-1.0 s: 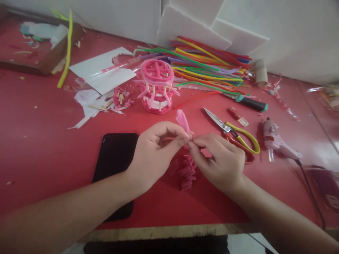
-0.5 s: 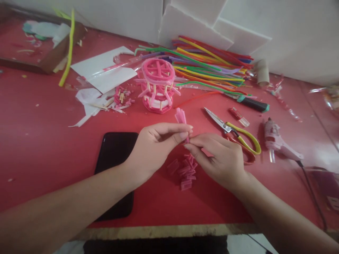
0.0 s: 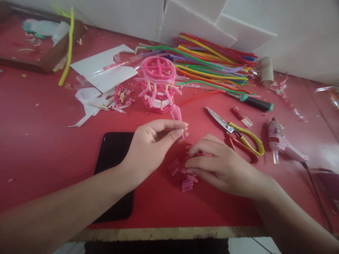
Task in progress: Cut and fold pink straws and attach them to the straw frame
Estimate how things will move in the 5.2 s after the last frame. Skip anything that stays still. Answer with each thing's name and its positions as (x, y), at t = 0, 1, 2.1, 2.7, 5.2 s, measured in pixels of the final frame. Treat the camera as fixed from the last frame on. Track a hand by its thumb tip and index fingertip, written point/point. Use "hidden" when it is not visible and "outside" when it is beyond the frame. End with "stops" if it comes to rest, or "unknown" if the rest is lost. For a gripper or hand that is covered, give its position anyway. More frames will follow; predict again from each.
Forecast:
scissors with yellow and red handles: (235, 133) (235, 133) (235, 133) (235, 133) (255, 168)
small bundle of pink straw pieces: (178, 120) (189, 132) (193, 133) (193, 132) (195, 147)
left hand: (185, 130)/(186, 126) (196, 140)/(176, 136) (198, 144)/(182, 138) (199, 149)/(183, 138) (198, 161)/(204, 143)
right hand: (190, 168)/(185, 171) (194, 146)/(196, 150) (193, 159)/(189, 140) (193, 154)/(189, 140) (255, 177)/(279, 178)

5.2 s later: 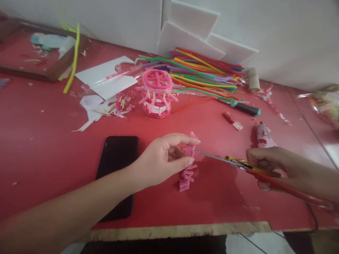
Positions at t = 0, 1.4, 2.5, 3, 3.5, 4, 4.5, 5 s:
scissors with yellow and red handles: (246, 167) hidden (245, 142) stops
small bundle of pink straw pieces: (191, 148) (191, 152) (186, 150) (184, 144) (186, 139) stops
pink straw offcuts: hidden hidden (186, 133) (182, 126) (179, 118) stops
left hand: (193, 161)/(199, 145) (195, 167)/(201, 147) (192, 154)/(189, 130) (189, 145)/(184, 122) (187, 143)/(182, 113) stops

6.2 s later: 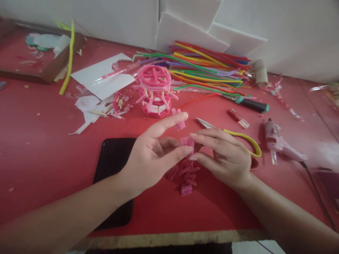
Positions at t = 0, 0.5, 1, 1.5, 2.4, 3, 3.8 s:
small bundle of pink straw pieces: (187, 145) (185, 142) (190, 153) (194, 161) (193, 159) (193, 161) (190, 159)
pink straw offcuts: (180, 120) (178, 120) (189, 133) (196, 142) (193, 143) hidden hidden
left hand: (191, 150)/(185, 115) (191, 149)/(185, 116) (194, 160)/(196, 134) (199, 169)/(205, 148) (200, 166)/(201, 137) (201, 170)/(204, 150) (192, 165)/(195, 147)
right hand: (190, 155)/(187, 137) (198, 141)/(197, 126) (199, 132)/(194, 122) (200, 137)/(195, 139) (189, 146)/(185, 130) (199, 142)/(188, 143) (195, 114)/(192, 118)

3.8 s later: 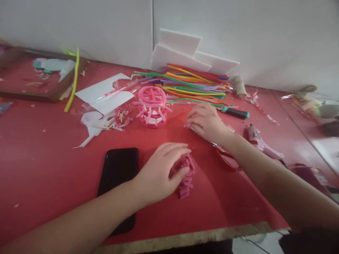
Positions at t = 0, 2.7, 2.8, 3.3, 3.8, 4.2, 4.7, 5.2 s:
pink straw frame: (153, 107) (169, 120) (164, 120) (170, 121) (169, 126) (170, 125) (172, 125) (173, 125)
pink hot glue gun: (258, 141) hidden (233, 164) (226, 168) (221, 168) stops
left hand: (188, 169)/(190, 152) (178, 140)/(157, 118) (180, 142)/(163, 120) (182, 148)/(166, 124) (181, 148)/(173, 134) (179, 150)/(174, 132) (180, 151)/(174, 135) (180, 152)/(173, 137)

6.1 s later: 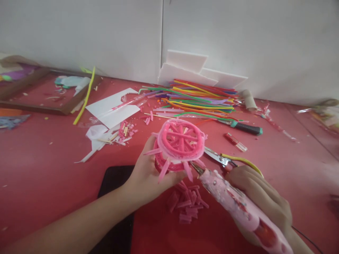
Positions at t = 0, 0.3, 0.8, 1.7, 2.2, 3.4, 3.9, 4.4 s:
pink straw frame: (179, 146) (179, 144) (159, 130) (169, 136) (167, 134) (182, 147) (184, 149) (187, 150)
pink hot glue gun: (236, 203) (236, 203) (248, 170) (217, 166) stops
short pink straw piece: hidden hidden hidden hidden (202, 192) (200, 172) (200, 177) (199, 178)
left hand: (185, 173)/(175, 143) (185, 171)/(176, 143) (180, 151)/(174, 137) (186, 157)/(183, 150) (184, 153)/(182, 145) (195, 174)/(182, 154) (196, 173)/(181, 151) (191, 172)/(180, 148)
right hand: (233, 189)/(226, 195) (233, 189)/(227, 194) (241, 174)/(236, 161) (211, 205)/(206, 205) (212, 195)/(210, 200) (202, 179)/(211, 174) (201, 177)/(212, 176) (201, 176)/(212, 175)

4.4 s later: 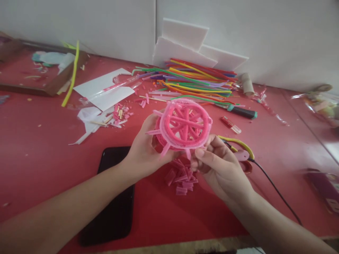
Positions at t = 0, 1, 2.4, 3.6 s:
pink straw frame: (183, 128) (185, 129) (184, 127) (171, 115)
pink hot glue gun: (240, 155) (240, 155) (240, 155) (245, 161)
short pink straw piece: (195, 152) (194, 154) (195, 152) (186, 139)
left hand: (186, 149)/(176, 126) (186, 151)/(175, 125) (187, 150)/(178, 128) (180, 141)/(174, 125)
right hand: (196, 151)/(206, 151) (194, 151)/(206, 151) (199, 146)/(200, 149) (232, 167)/(224, 155)

